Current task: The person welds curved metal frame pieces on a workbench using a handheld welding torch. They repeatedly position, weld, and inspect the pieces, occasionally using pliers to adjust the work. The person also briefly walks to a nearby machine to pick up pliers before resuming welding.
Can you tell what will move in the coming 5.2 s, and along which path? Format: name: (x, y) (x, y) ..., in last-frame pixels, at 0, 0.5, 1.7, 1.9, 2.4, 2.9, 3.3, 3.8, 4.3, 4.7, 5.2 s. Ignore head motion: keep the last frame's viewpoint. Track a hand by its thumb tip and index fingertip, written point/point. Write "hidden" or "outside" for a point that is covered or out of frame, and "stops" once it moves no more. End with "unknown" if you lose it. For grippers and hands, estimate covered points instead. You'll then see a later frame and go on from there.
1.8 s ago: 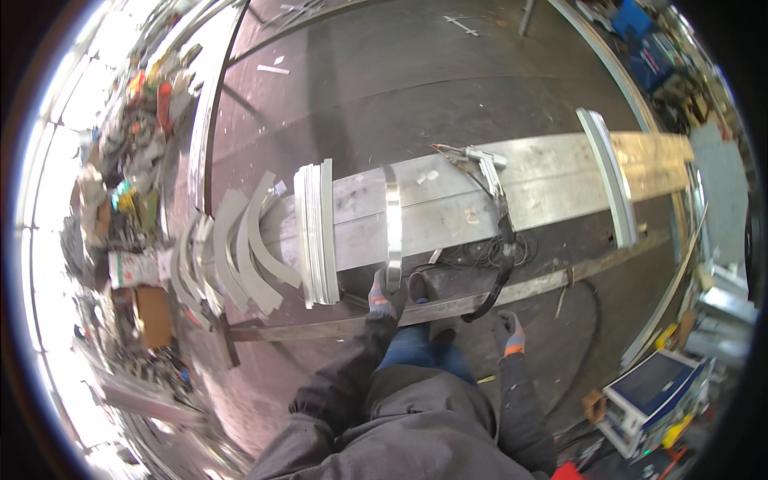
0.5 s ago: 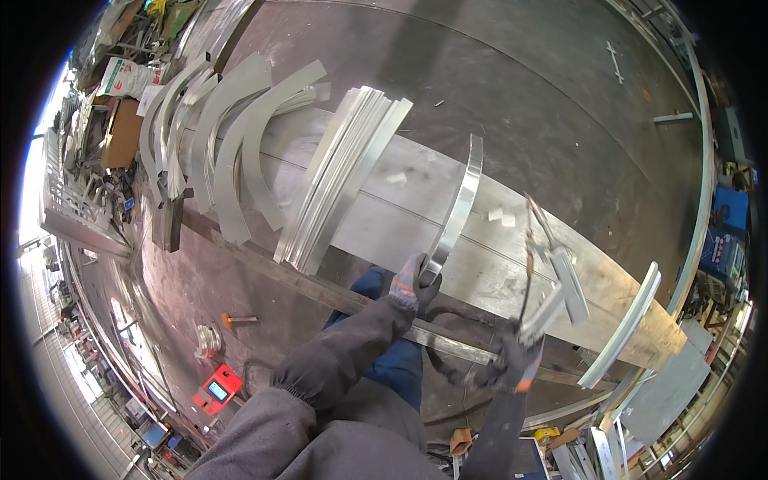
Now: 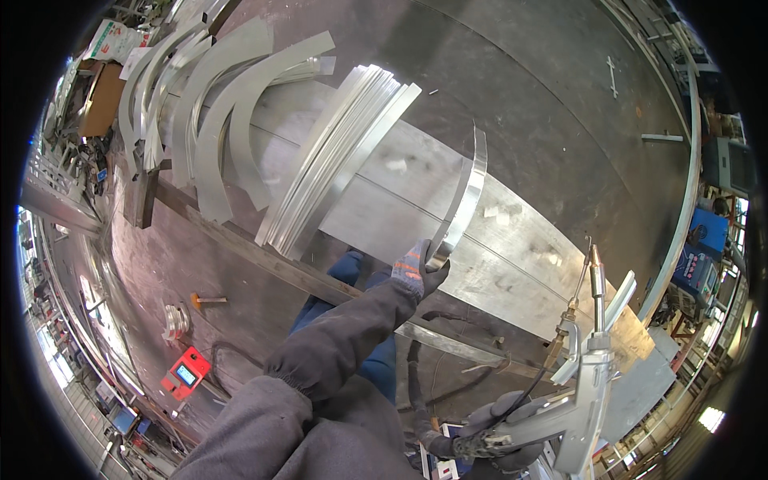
curved metal frame piece: (468, 198) (474, 207) (477, 209) (476, 210) (474, 214) (474, 215) (473, 218) (473, 217) (476, 208) stops
handheld welding torch: (590, 390) (526, 302) (532, 239) (532, 239) (532, 243) (528, 248) (527, 255) (524, 265) (519, 272) (515, 283) (511, 299)
left hand: (445, 263)/(436, 249) (448, 272)/(435, 254) (452, 292)/(435, 268) (452, 292)/(436, 268) (452, 292)/(435, 269) (451, 292)/(435, 265) (452, 291)/(435, 265) (454, 289)/(435, 266) stops
right hand: (538, 423)/(508, 405) (522, 358)/(468, 360) (540, 299)/(478, 312) (538, 299)/(477, 313) (537, 303)/(478, 312) (529, 308)/(475, 318) (526, 317)/(470, 332) (520, 329)/(466, 338) (515, 334)/(459, 343) (512, 344)/(460, 353) (502, 360)/(452, 363)

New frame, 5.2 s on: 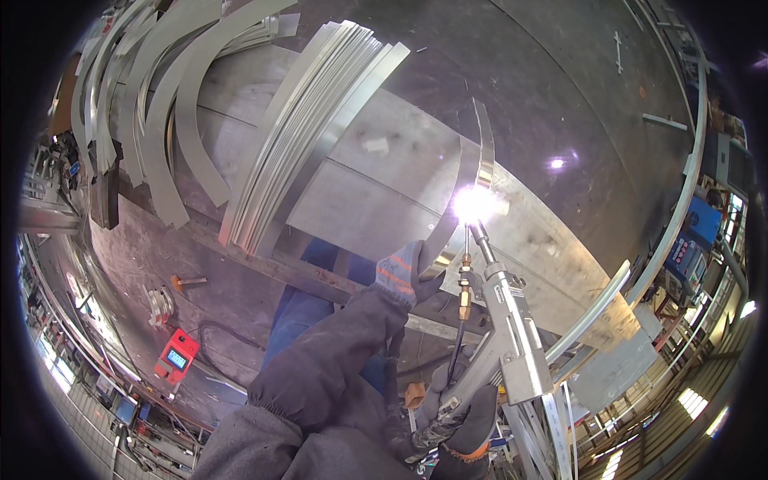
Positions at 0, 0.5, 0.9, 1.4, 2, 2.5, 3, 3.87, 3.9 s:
handheld welding torch: (512, 337) (504, 345) (497, 351) (489, 359) (479, 369) (479, 363) (474, 362) (466, 375) (467, 376)
left hand: (444, 278)/(424, 256) (444, 275)/(425, 252) (445, 275)/(427, 245) (445, 267)/(429, 241) (446, 270)/(426, 247) (446, 269)/(424, 245) (444, 261)/(429, 239) stops
right hand: (494, 388)/(440, 381) (484, 398)/(443, 369) (480, 402)/(425, 389) (465, 411)/(436, 379) (458, 415)/(416, 398) (460, 408)/(418, 391) (453, 407)/(413, 387) (442, 413)/(415, 385) (443, 415)/(413, 391)

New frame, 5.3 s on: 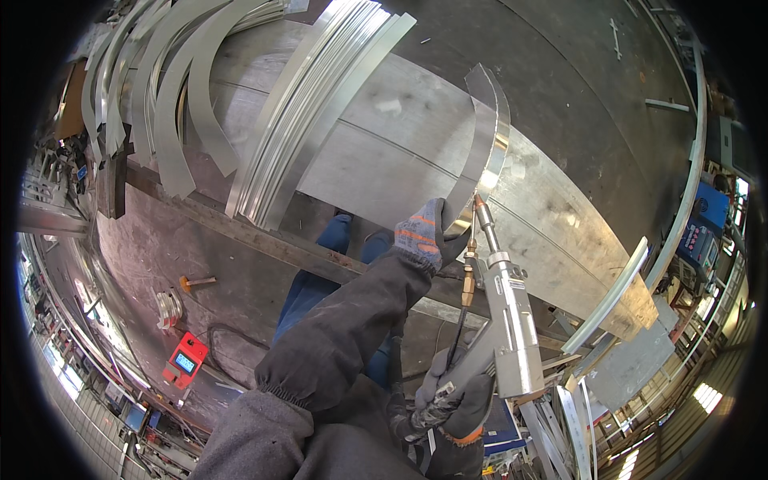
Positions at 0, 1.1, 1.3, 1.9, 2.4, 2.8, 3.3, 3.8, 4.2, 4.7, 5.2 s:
curved metal frame piece: (490, 150) (488, 150) (477, 158) (455, 159) (472, 165) stops
handheld welding torch: (510, 330) (496, 344) (531, 353) (569, 280) (574, 250) (570, 255) (566, 258) (562, 267) (563, 268) (560, 278) (554, 286)
left hand: (467, 237)/(443, 211) (459, 233)/(442, 207) (450, 235)/(433, 209) (418, 259)/(414, 221) (423, 265)/(416, 232) (418, 268)/(413, 236) (418, 267)/(414, 235) (421, 270)/(413, 235) (422, 265)/(415, 233) stops
right hand: (488, 379)/(439, 364) (485, 387)/(447, 358) (514, 399)/(481, 352) (575, 328)/(487, 324) (569, 308)/(502, 301) (572, 311)/(525, 286) (568, 312)/(526, 289) (562, 321)/(522, 302) (565, 321)/(521, 294) (561, 331)/(515, 302) (557, 342)/(514, 310)

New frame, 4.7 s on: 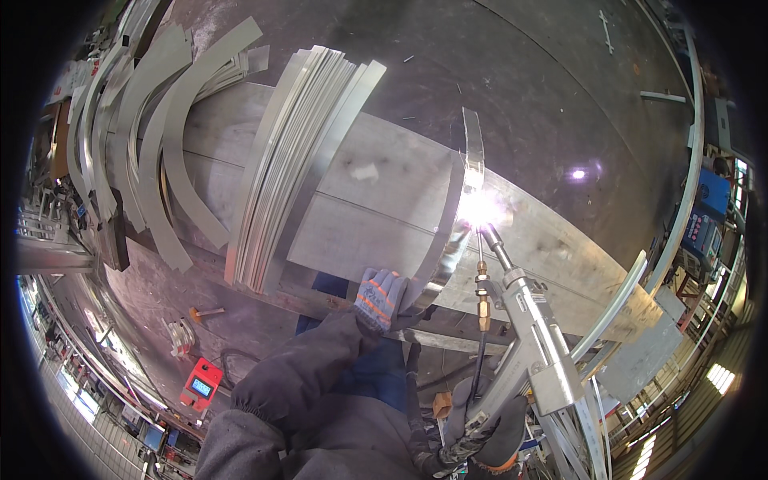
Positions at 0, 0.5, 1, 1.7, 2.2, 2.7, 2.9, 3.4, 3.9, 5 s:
curved metal frame piece: (461, 216) (462, 214) (462, 210) (464, 206) (465, 203) (465, 202) (465, 200) (456, 201) (461, 199) (461, 197)
handheld welding torch: (538, 342) (532, 348) (528, 356) (519, 365) (513, 372) (507, 377) (505, 381) (523, 359) (518, 356) (510, 364)
left hand: (419, 313)/(408, 282) (419, 311)/(409, 281) (420, 312)/(407, 280) (417, 306)/(412, 279) (419, 304)/(407, 276) (416, 298)/(407, 278) (413, 295)/(407, 277) (425, 297)/(410, 276) stops
right hand: (532, 394)/(494, 362) (530, 402)/(494, 368) (527, 405)/(485, 376) (521, 411)/(471, 385) (510, 417)/(463, 393) (503, 421)/(455, 399) (498, 425)/(452, 403) (512, 410)/(460, 391) (504, 411)/(447, 398) (496, 417)/(461, 384)

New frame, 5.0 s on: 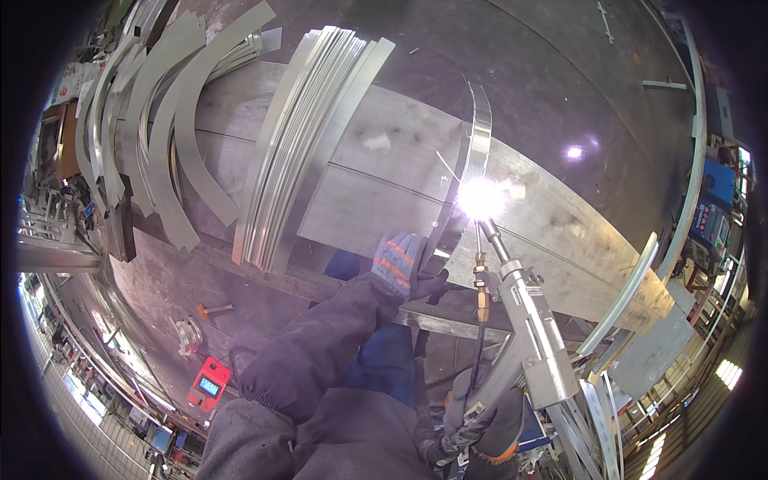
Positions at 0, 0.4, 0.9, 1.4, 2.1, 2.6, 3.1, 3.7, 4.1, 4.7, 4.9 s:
curved metal frame piece: (472, 172) (472, 171) (473, 168) (473, 168) (475, 168) (474, 169) (469, 156) (459, 155) (463, 160) (471, 159) (471, 158)
handheld welding torch: (532, 335) (527, 341) (521, 348) (516, 354) (508, 361) (501, 364) (532, 355) (537, 295) (529, 297) (521, 285) (518, 285)
left hand: (442, 276)/(424, 251) (441, 274)/(425, 250) (440, 272)/(428, 247) (443, 271)/(425, 252) (443, 268)/(435, 242) (443, 266)/(435, 240) (461, 234)/(447, 213) (422, 255)/(438, 221) (398, 244)/(435, 251) (400, 248)/(434, 259) (399, 247)/(436, 258)
right hand: (520, 393)/(479, 361) (516, 396)/(474, 367) (512, 399)/(467, 373) (507, 400)/(462, 376) (499, 405)/(453, 384) (494, 410)/(448, 391) (511, 405)/(458, 376) (528, 340)/(466, 341) (514, 347)/(465, 325) (504, 339)/(451, 328) (504, 332)/(451, 324)

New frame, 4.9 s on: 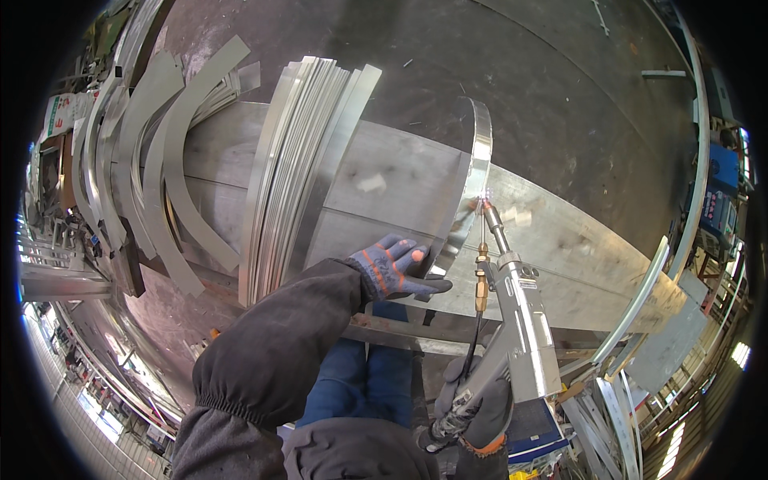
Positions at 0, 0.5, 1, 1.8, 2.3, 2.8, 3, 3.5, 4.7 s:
handheld welding torch: (523, 328) (522, 331) (520, 339) (510, 349) (541, 333) (533, 308) (531, 306) (527, 308) (516, 334)
right hand: (508, 378)/(457, 366) (500, 387)/(479, 345) (500, 392)/(478, 352) (496, 401)/(449, 389) (527, 386)/(462, 382) (515, 365)/(455, 367) (511, 362)/(454, 366) (508, 364)/(454, 366) (496, 392)/(474, 353)

